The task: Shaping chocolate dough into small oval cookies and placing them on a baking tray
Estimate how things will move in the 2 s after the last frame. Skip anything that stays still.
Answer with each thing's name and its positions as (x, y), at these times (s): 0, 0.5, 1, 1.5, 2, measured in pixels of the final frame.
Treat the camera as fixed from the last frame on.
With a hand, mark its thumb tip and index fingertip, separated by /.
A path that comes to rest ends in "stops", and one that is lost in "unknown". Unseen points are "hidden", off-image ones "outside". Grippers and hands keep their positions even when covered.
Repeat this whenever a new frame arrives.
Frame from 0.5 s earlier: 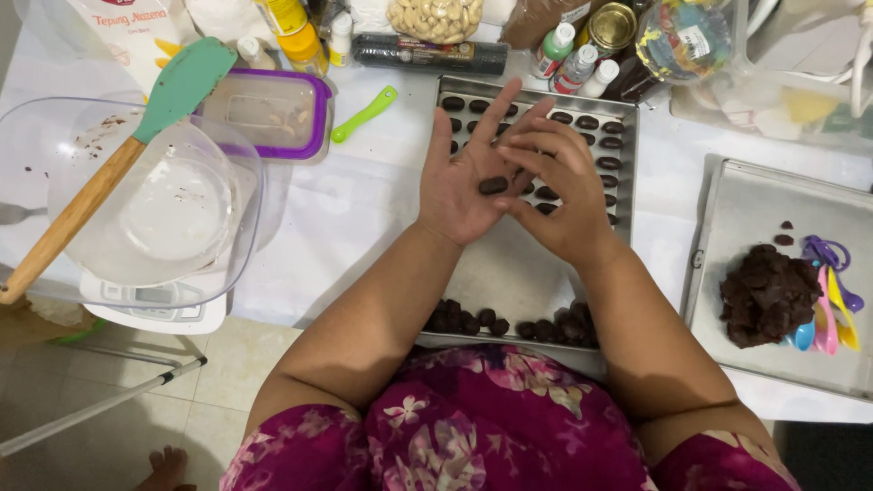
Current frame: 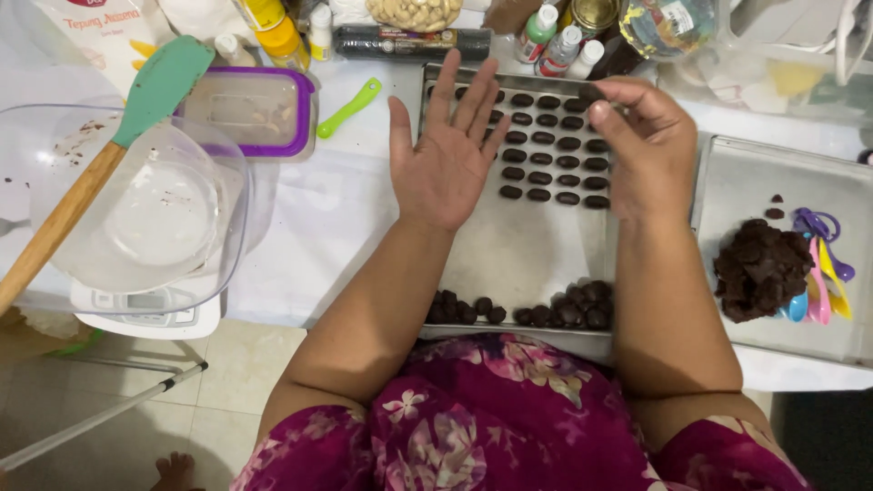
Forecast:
oval chocolate dough cookie: (591, 94) (487, 161) (485, 169) stops
left hand: (395, 98)/(453, 55) (362, 100)/(421, 48) (370, 106)/(426, 58) (377, 106)/(430, 61) (384, 103)/(435, 65)
right hand: (591, 108)/(604, 87) (491, 170)/(489, 153) (484, 180)/(483, 159) (487, 177)/(482, 160) (497, 248)/(476, 245)

